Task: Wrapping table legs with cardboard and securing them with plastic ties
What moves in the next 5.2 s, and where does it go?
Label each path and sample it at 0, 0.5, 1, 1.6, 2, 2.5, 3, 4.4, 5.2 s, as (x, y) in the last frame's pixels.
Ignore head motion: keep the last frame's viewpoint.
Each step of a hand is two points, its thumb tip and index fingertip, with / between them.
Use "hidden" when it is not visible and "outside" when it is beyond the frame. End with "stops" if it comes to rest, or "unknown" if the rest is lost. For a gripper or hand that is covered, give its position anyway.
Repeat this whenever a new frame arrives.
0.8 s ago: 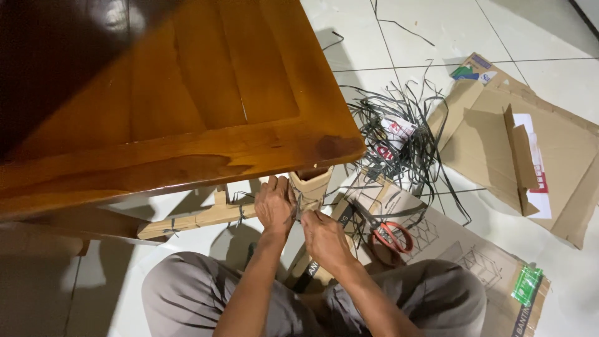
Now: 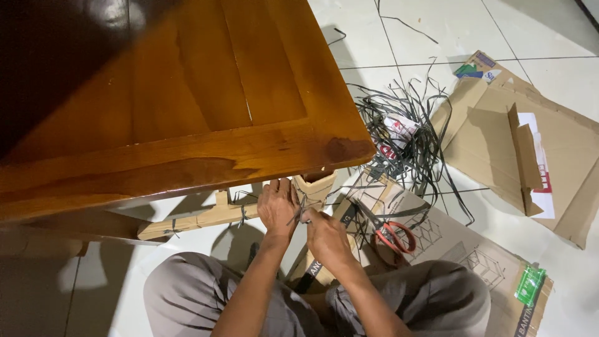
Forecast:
left hand: (290, 183)/(289, 190) (291, 183)/(288, 197) (292, 184)/(289, 191) (287, 184)/(286, 189) (282, 211)/(296, 214) (289, 219)/(295, 225) (298, 231)/(304, 221) (296, 209)/(300, 214) (294, 216)/(299, 217)
right hand: (311, 227)/(305, 220) (324, 225)/(314, 217) (312, 219)/(310, 216) (317, 221)/(310, 213) (313, 223)/(309, 212) (312, 222)/(314, 215) (312, 219)/(301, 219) (309, 216)/(312, 217) (304, 220)/(303, 216)

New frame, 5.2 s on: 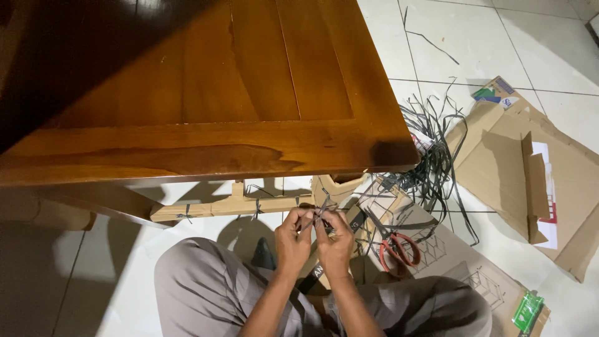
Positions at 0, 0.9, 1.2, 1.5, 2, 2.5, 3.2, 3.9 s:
black plastic tie: (319, 213) (321, 211) (321, 211) (321, 212) (321, 213) (320, 213) (318, 223) (302, 215)
left hand: (310, 214)/(314, 216) (311, 215)/(314, 212) (309, 216)/(313, 211) (309, 212)/(311, 208) (307, 207)/(311, 205) (311, 207)/(311, 206) (311, 218)/(312, 208) (237, 222)/(219, 216)
right hand: (317, 220)/(317, 216) (325, 219)/(321, 221) (324, 217)/(323, 217) (324, 218)/(325, 220) (328, 223)/(328, 220) (325, 226)/(319, 221) (330, 259)/(322, 254) (331, 236)/(335, 230)

